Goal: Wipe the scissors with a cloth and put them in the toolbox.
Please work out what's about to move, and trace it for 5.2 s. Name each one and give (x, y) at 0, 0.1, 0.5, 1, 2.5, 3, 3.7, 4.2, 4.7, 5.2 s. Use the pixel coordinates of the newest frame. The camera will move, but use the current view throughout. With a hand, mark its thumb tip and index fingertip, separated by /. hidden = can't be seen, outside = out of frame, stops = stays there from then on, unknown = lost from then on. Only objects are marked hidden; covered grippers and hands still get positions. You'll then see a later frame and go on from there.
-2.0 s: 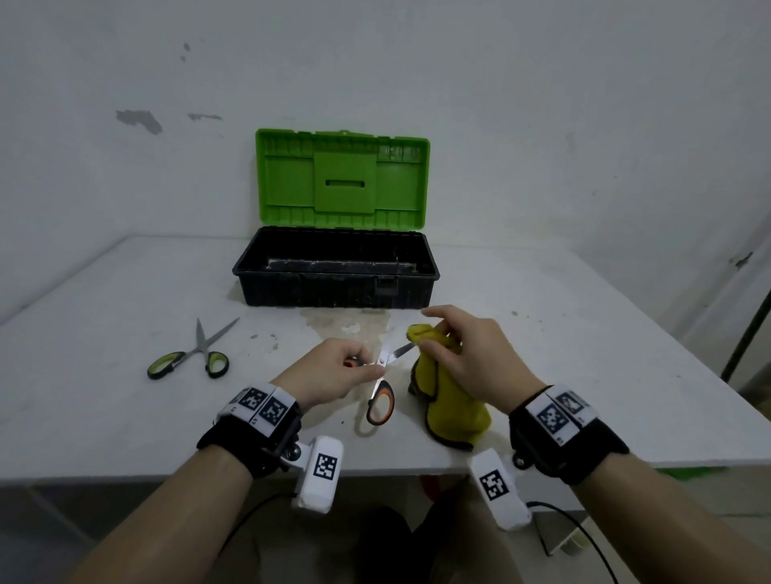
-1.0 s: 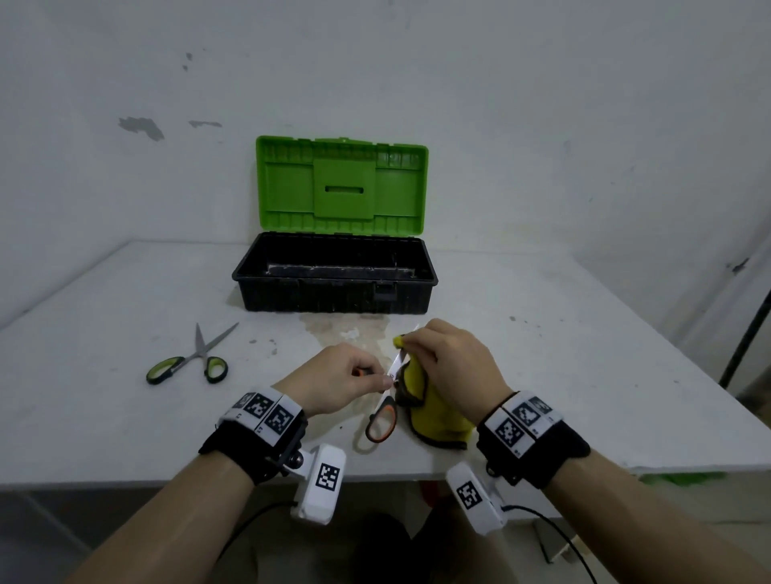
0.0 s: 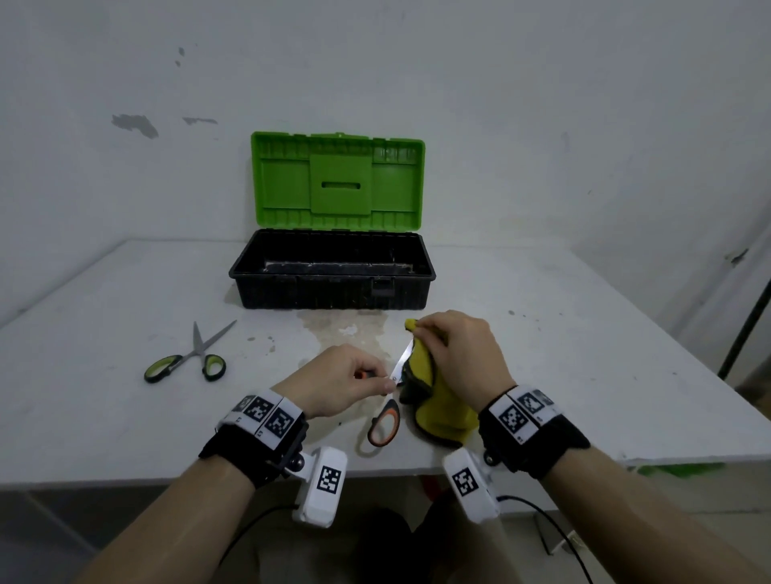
orange-and-black handled scissors: (395, 380) (396, 377) (394, 379) (397, 382) (393, 348) (401, 345) (413, 349) (382, 342) (338, 310) (337, 312)
yellow cloth with dark trim: (436, 395) (442, 386) (431, 402) (431, 407) (426, 419) (417, 418) (412, 426) (442, 402) (440, 402) (436, 407)
left hand: (396, 383)/(388, 394) (395, 382)/(387, 394) (395, 378)/(388, 392) (398, 382)/(393, 395) (388, 347)/(382, 374) (378, 352)/(379, 364) (382, 353)/(382, 358) (379, 342)/(381, 359) (346, 312)/(352, 323) (331, 325)/(349, 319)
right hand: (417, 327)/(413, 328) (426, 317)/(423, 318) (411, 340)/(408, 342) (408, 334)/(407, 340) (400, 358)/(398, 358) (393, 361)/(394, 364) (389, 368)/(395, 376) (430, 336)/(427, 338) (427, 338)/(423, 339) (422, 342)/(419, 343)

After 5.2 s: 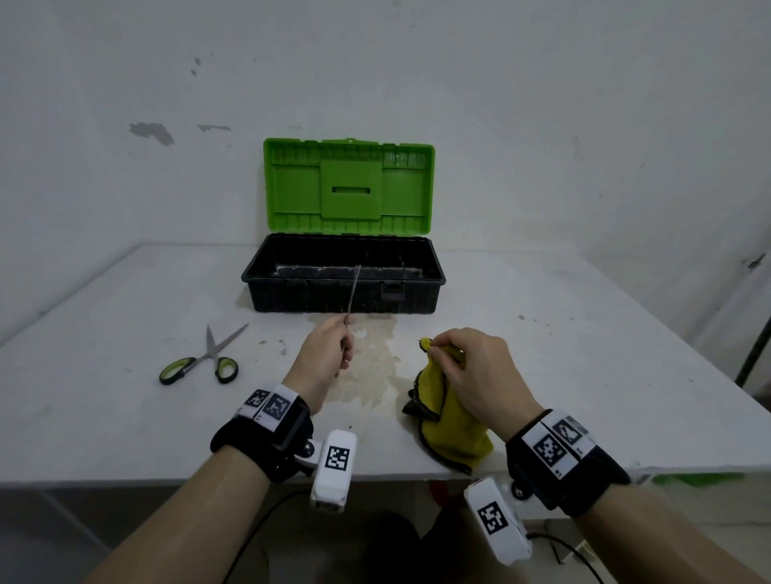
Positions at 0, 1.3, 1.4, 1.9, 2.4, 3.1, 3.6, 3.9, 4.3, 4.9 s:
orange-and-black handled scissors: (348, 315) (339, 339) (340, 338) (377, 354) (386, 357) (397, 363) stops
yellow cloth with dark trim: (447, 412) (445, 411) (444, 410) (449, 401) (442, 405) (434, 425) (446, 390) (432, 412) (430, 419) (430, 419)
left hand: (342, 329)/(360, 323) (342, 336)/(338, 344) (339, 335)/(334, 344) (378, 360)/(377, 368) (384, 360)/(381, 368) (394, 365)/(391, 370) (388, 367)/(384, 369) (393, 373)/(383, 371) (396, 371)/(386, 372) (395, 365)/(386, 369)
right hand: (433, 346)/(429, 347) (427, 347)/(424, 346) (427, 345)/(424, 340) (438, 331)/(430, 339) (436, 340)/(424, 327) (403, 361)/(394, 353) (430, 335)/(431, 337) (411, 359)/(404, 357) (410, 363)/(405, 362) (409, 353)/(406, 358)

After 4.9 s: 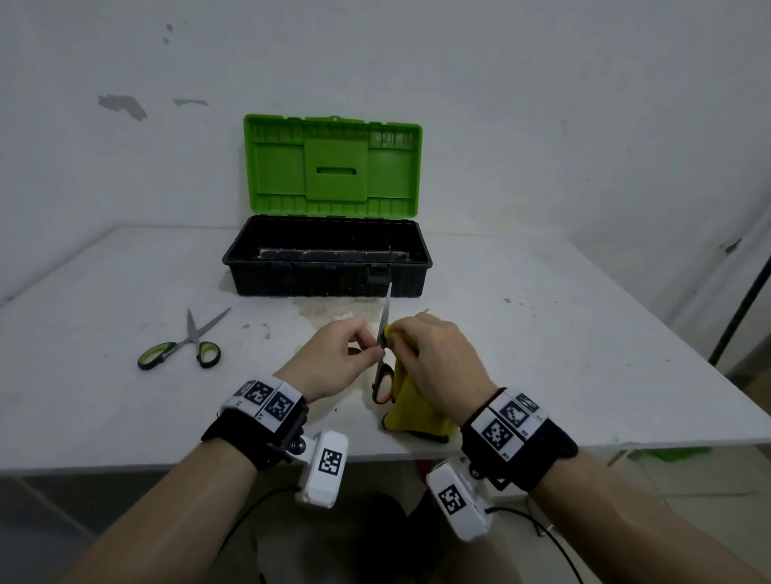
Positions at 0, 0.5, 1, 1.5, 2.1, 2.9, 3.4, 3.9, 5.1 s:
orange-and-black handled scissors: (382, 347) (379, 350) (371, 360) (371, 360) (377, 367) (379, 368) (380, 373) (378, 365) (384, 356)
yellow cloth with dark trim: (416, 401) (419, 389) (446, 378) (420, 408) (411, 403) (423, 382) (422, 386) (423, 406) (426, 402)
left hand: (381, 348)/(372, 352) (376, 354)/(367, 355) (364, 362)/(363, 365) (368, 350)/(367, 364) (375, 357)/(378, 370) (372, 366)/(376, 381) (378, 371)/(378, 387) (371, 345)/(371, 362) (378, 344)/(380, 363)
right hand: (394, 335)/(391, 341) (404, 334)/(402, 338) (425, 314)/(420, 307) (373, 352)/(375, 349) (382, 349)/(384, 350) (405, 306)/(404, 312) (408, 313)/(408, 321) (381, 346)/(380, 348) (389, 346)/(387, 346)

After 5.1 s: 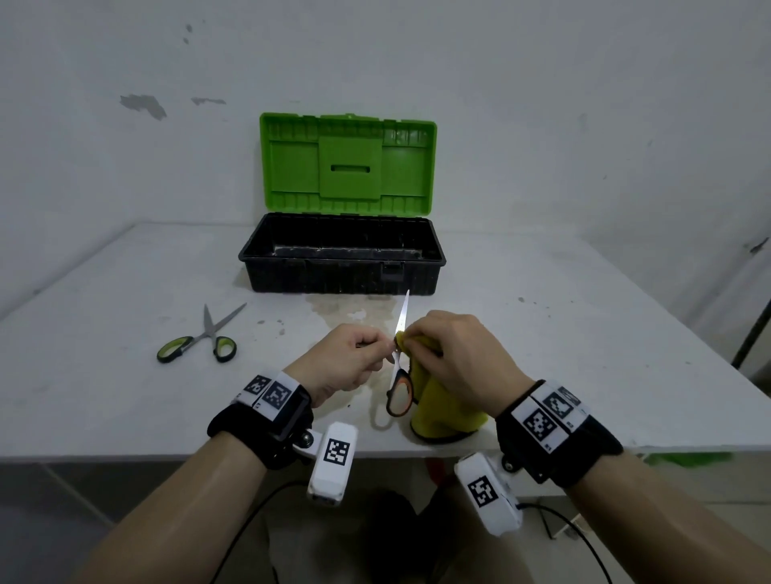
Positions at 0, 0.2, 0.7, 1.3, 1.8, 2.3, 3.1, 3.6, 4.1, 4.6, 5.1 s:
orange-and-black handled scissors: (398, 353) (401, 356) (397, 380) (386, 381) (390, 312) (418, 285) (407, 285) (372, 223) (327, 230) hidden hidden
yellow cloth with dark trim: (440, 400) (440, 398) (429, 416) (431, 420) (483, 360) (482, 352) (478, 349) (478, 349) (478, 349) (468, 338) (458, 327)
left hand: (391, 341)/(393, 361) (395, 344)/(395, 363) (379, 343)/(387, 339) (380, 345)/(388, 344) (382, 309)/(389, 318) (411, 287)/(415, 295) (398, 308)/(403, 301) (367, 247)/(369, 242) (244, 240)/(239, 238) (251, 256)/(253, 252) (251, 256)/(247, 253)
right hand: (403, 343)/(401, 344) (408, 334)/(409, 338) (394, 358)/(398, 365) (392, 361)/(390, 362) (482, 298)/(478, 305) (458, 300)/(461, 288) (412, 310)/(413, 311) (366, 256)/(388, 273) (320, 238)/(344, 243) (315, 266)/(330, 263) (327, 239)/(335, 248)

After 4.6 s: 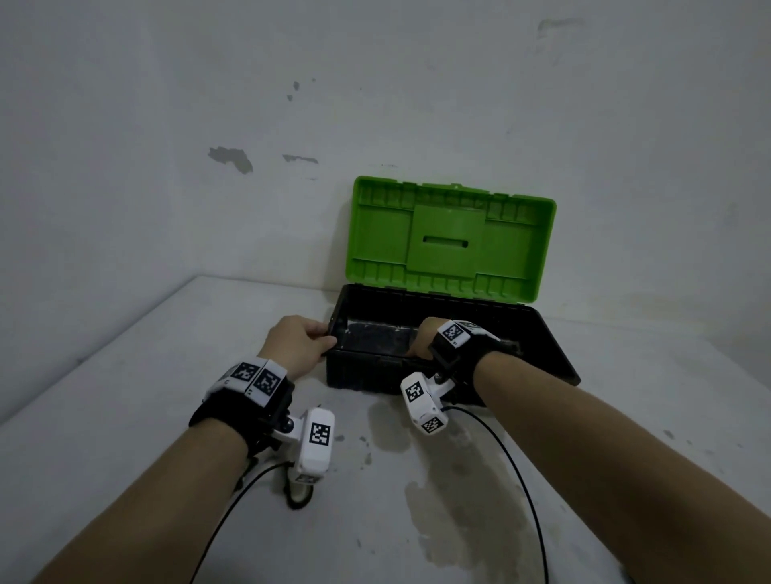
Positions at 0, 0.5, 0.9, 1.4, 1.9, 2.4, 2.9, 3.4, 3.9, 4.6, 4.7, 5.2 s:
green-and-black handled scissors: (293, 488) (290, 484) (287, 480) (285, 477) (394, 457) (573, 564) (560, 558) (583, 581) outside outside outside outside
yellow cloth with dark trim: (677, 545) (658, 522) (644, 505) (640, 519) (689, 558) outside outside outside outside outside outside outside
left hand: (330, 342)/(331, 334) (338, 350)/(329, 341) (339, 435)/(325, 411) (267, 467)/(256, 475) (369, 446)/(367, 458) (542, 528)/(535, 539) (528, 524)/(526, 546) (547, 537)/(541, 558) (553, 543)/(545, 569) (551, 560)/(541, 583) (542, 550)/(528, 571) (551, 555)/(548, 581)
right hand: (402, 359)/(422, 359) (436, 340)/(442, 349) (607, 485)/(624, 467) (593, 471)/(624, 491) (621, 459)/(627, 459) (640, 491)/(618, 516) (629, 478)/(635, 464) (567, 544)/(553, 513) (599, 504)/(581, 502) (643, 478)/(625, 473) (654, 491)/(639, 481) (610, 492)/(591, 486)

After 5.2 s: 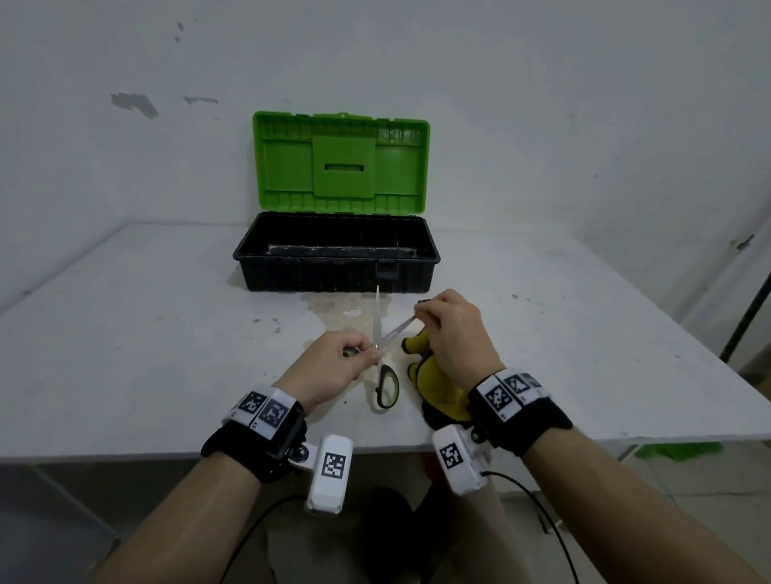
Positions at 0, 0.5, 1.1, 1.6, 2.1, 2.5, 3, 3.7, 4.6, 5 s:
green-and-black handled scissors: (378, 348) (383, 346) (374, 341) (379, 346) (381, 363) (386, 361) (385, 367) (384, 356) (386, 368) (383, 369)
yellow cloth with dark trim: (436, 379) (422, 388) (429, 373) (417, 395) (419, 403) (425, 386) (426, 387) (423, 382) (420, 404) (419, 404)
left hand: (380, 348)/(378, 363) (384, 344)/(381, 355) (372, 339)/(362, 351) (376, 344)/(364, 354) (379, 351)/(379, 364) (381, 358)/(384, 371) (383, 366)/(385, 384) (377, 350)/(383, 363) (381, 361)/(381, 376) (369, 362)/(369, 366)
right hand: (422, 308)/(414, 310) (405, 328)/(399, 329) (417, 302)/(414, 301) (385, 339)/(382, 322) (392, 352)/(377, 343) (408, 306)/(402, 310) (411, 305)/(403, 308) (416, 311)/(410, 321) (395, 349)/(388, 349) (392, 348)/(389, 352)

